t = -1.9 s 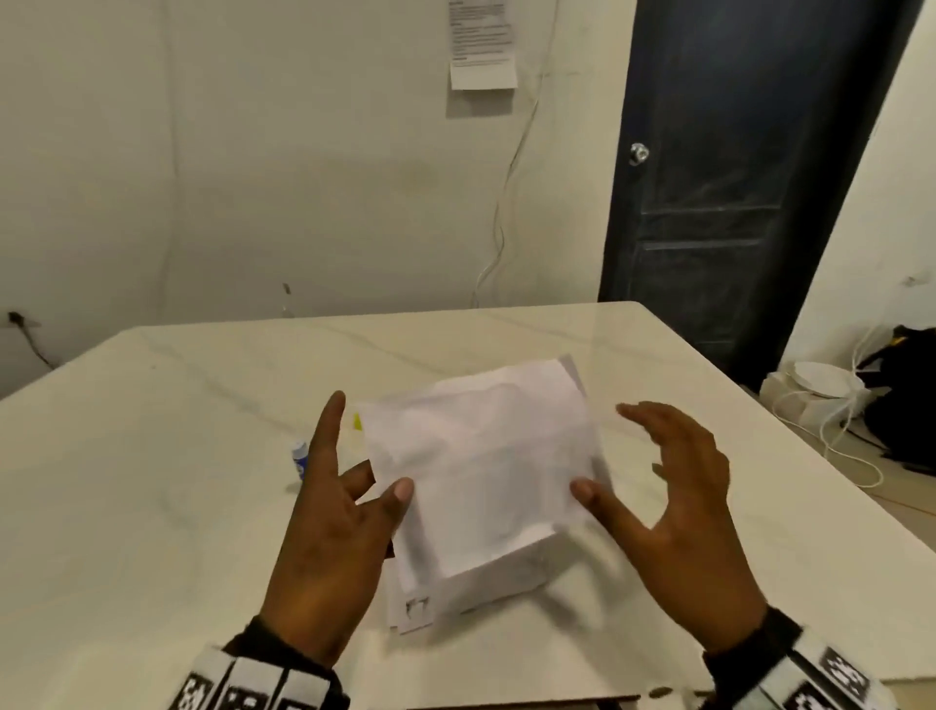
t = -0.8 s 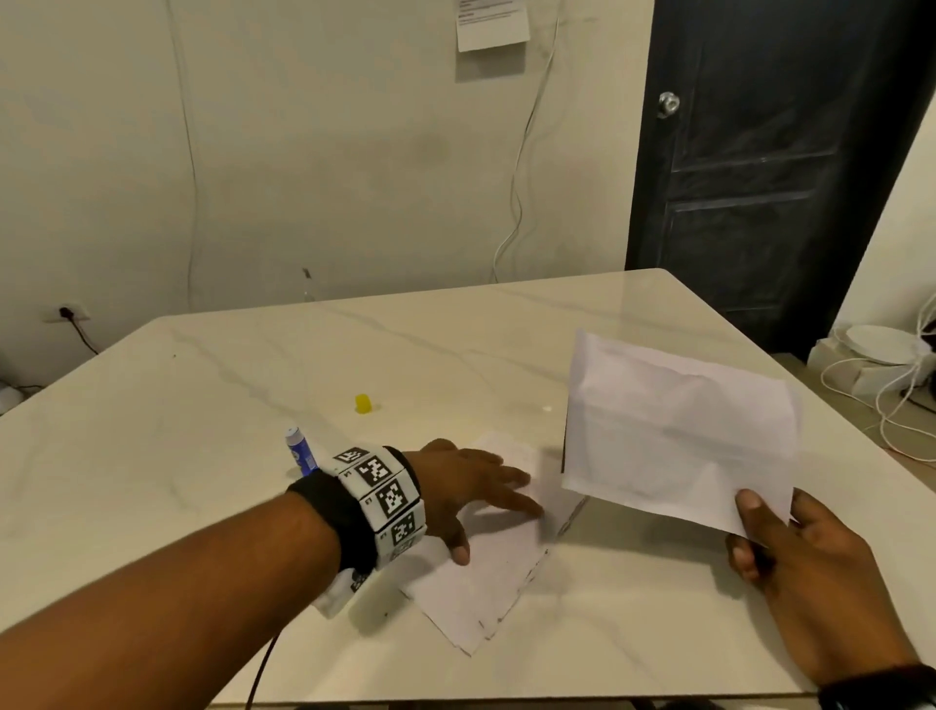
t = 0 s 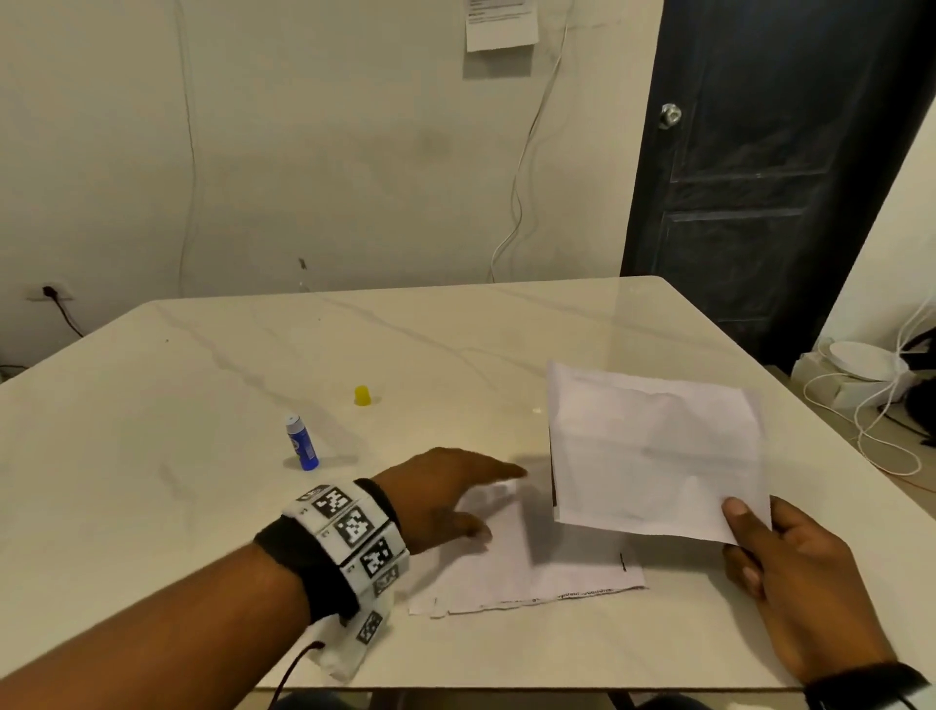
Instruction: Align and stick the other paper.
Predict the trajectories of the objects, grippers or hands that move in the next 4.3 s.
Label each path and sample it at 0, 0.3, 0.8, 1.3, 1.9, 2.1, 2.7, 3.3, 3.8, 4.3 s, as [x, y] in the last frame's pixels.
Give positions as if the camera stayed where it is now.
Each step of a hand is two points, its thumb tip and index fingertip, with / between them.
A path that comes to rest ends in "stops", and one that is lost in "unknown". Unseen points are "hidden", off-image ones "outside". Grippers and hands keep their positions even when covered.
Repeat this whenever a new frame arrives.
white paper sheet: [658, 452] [587, 466] [525, 504] [522, 513] [520, 518] [520, 519] [519, 531] stops
left hand: [494, 530]/[527, 465] [407, 506]/[422, 474] [417, 509]/[412, 452] [421, 549]/[413, 459] [424, 568]/[425, 467] [424, 575]/[425, 475] [424, 580]/[423, 477] [424, 586]/[425, 477] stops
right hand: [731, 496]/[712, 504] [659, 493]/[648, 505] [590, 508]/[584, 532] [582, 521]/[579, 544] [587, 522]/[583, 535] [587, 518]/[587, 532] [593, 539]/[612, 522] [411, 665]/[430, 556] [526, 588]/[549, 510] [487, 620]/[503, 530]

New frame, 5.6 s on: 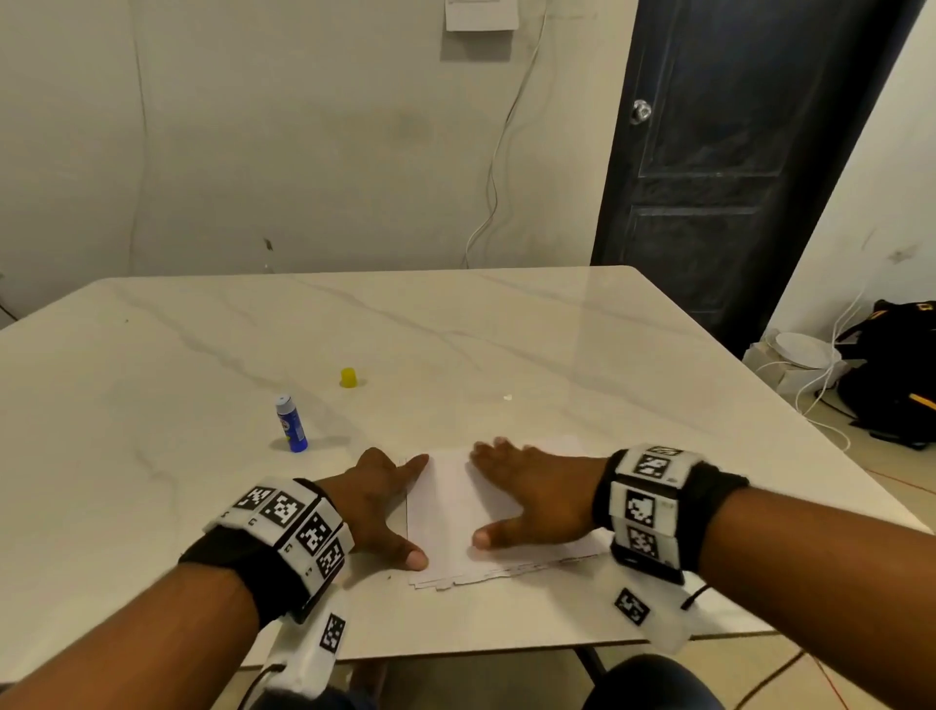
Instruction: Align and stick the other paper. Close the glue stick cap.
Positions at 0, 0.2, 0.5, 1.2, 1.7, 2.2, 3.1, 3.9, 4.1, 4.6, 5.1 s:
white paper sheet: [502, 508] [502, 508] [502, 508] [502, 508] [502, 508] [502, 508] [509, 502] [554, 474] [518, 476] stops
stack of white papers with torn edges: [502, 515] [502, 515] [502, 515] [502, 515] [502, 515] [502, 515] [509, 509] [555, 480] [549, 493] [549, 493] hidden
blue glue stick: [291, 423] [291, 423] [291, 423] [291, 423] [291, 423] [291, 423] [291, 423] [291, 423] [291, 423] [291, 424] [375, 343]
left hand: [428, 564]/[421, 453] [424, 565]/[423, 449] [424, 565]/[419, 447] [502, 546]/[525, 439] [508, 563]/[548, 470] [507, 563]/[548, 468] [416, 586]/[423, 456] [364, 473]/[341, 446] [310, 430]/[285, 438] [311, 419]/[284, 413] [378, 335]/[386, 335]
right hand: [478, 534]/[479, 443] [431, 581]/[423, 460] [515, 559]/[506, 442] [584, 529]/[577, 440] [566, 465]/[585, 436] [565, 510]/[546, 427] [569, 529]/[539, 421] [562, 530]/[537, 470] [551, 480]/[541, 455] [383, 405]/[387, 394] [404, 327]/[393, 358]

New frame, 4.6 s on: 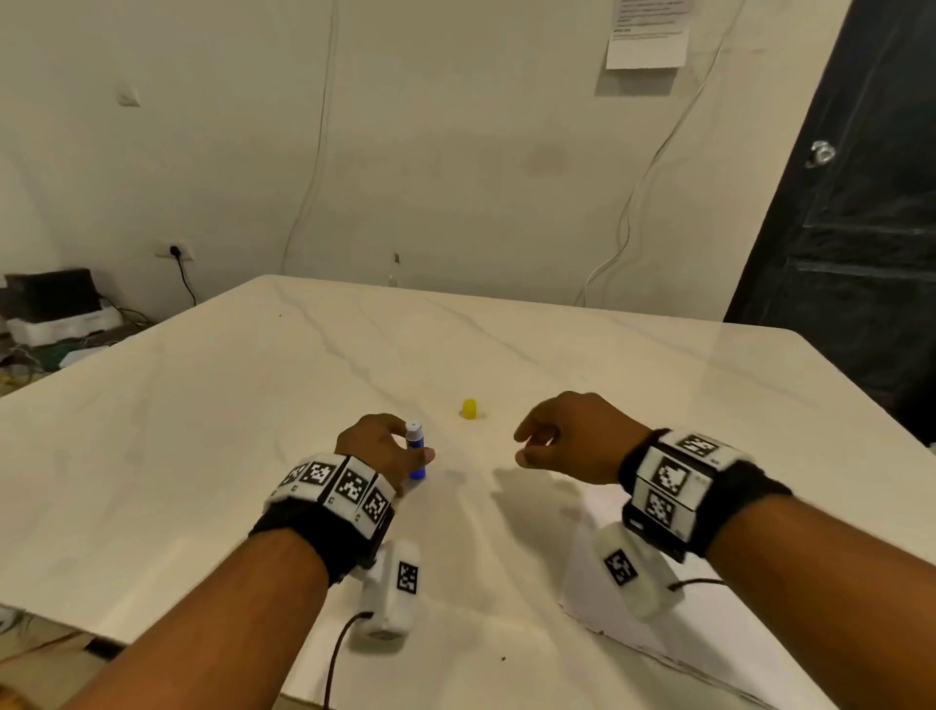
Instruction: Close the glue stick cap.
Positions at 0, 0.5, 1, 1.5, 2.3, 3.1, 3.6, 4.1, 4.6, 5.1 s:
blue glue stick: [415, 451] [524, 391] [612, 403] [615, 407] [617, 401] [616, 405] [617, 405] [617, 406] [613, 404] [612, 400]
left hand: [436, 450]/[409, 436] [530, 383]/[534, 383] [619, 397]/[624, 397] [624, 406]/[627, 400] [624, 404]/[627, 396] [625, 405]/[629, 396] [625, 405]/[629, 398] [625, 407]/[630, 398] [621, 404]/[626, 395] [619, 403]/[623, 393]
right hand: [516, 455]/[518, 441] [559, 379]/[537, 408] [645, 413]/[619, 425] [651, 403]/[614, 425] [648, 421]/[628, 412] [653, 407]/[618, 424] [653, 406]/[620, 428] [651, 406]/[617, 426] [643, 423]/[621, 413] [648, 423]/[631, 409]

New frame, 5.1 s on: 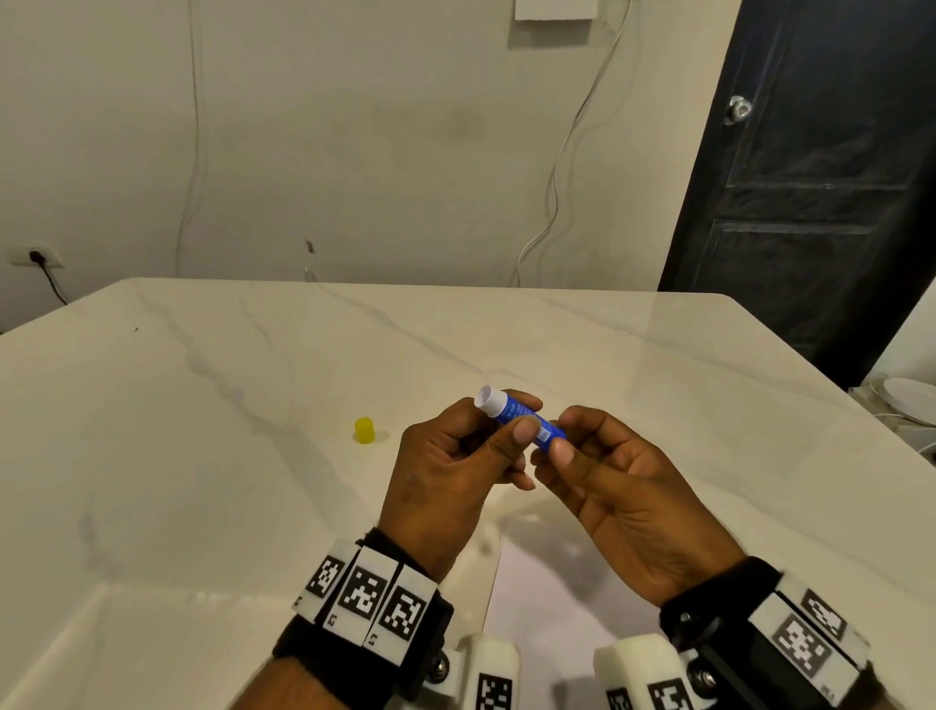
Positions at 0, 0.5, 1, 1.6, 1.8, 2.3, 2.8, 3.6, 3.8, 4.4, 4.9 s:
blue glue stick: [521, 419] [524, 419] [525, 420] [522, 417] [529, 423] [525, 418] [537, 410] [535, 408] [540, 401] [527, 418] [519, 432]
yellow glue stick cap: [364, 430] [364, 430] [364, 430] [364, 430] [364, 430] [364, 430] [364, 430] [397, 408] [403, 404] [488, 402] [494, 417]
left hand: [527, 425]/[536, 406] [528, 426]/[537, 406] [531, 427]/[541, 407] [528, 423]/[538, 406] [532, 429]/[542, 413] [531, 428]/[541, 412] [498, 408]/[485, 356] [371, 436]/[382, 419] [396, 399]/[400, 389] [463, 394]/[495, 385] [474, 410]/[489, 387]
right hand: [568, 448]/[550, 424] [564, 454]/[545, 425] [568, 447]/[545, 427] [566, 450]/[550, 427] [575, 417]/[528, 445] [554, 464]/[546, 427] [572, 436]/[543, 414] [575, 437]/[540, 419] [578, 433]/[544, 414] [563, 444]/[534, 428] [560, 445]/[539, 438]

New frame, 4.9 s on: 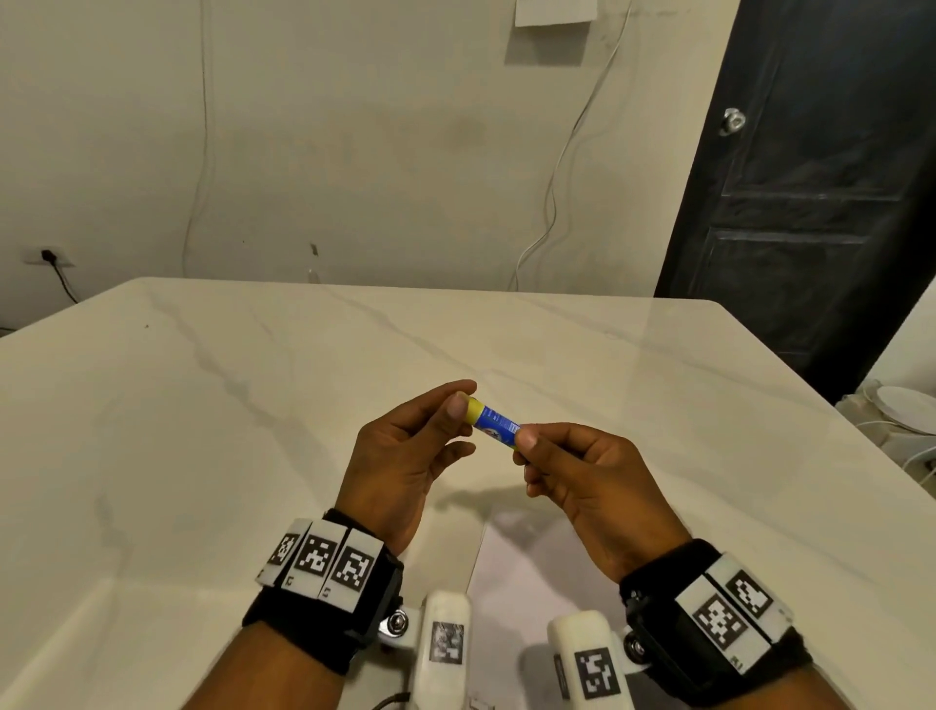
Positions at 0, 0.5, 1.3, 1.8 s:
blue glue stick: [496, 425] [497, 433] [298, 432] [297, 455]
yellow glue stick cap: [471, 410] [477, 420] [287, 396] [288, 418]
left hand: [454, 404]/[469, 384] [463, 413]/[473, 396] [302, 412]/[296, 387] [305, 437]/[295, 408]
right hand: [532, 437]/[516, 431] [527, 443]/[513, 446] [513, 446]/[507, 415] [514, 449]/[506, 420]

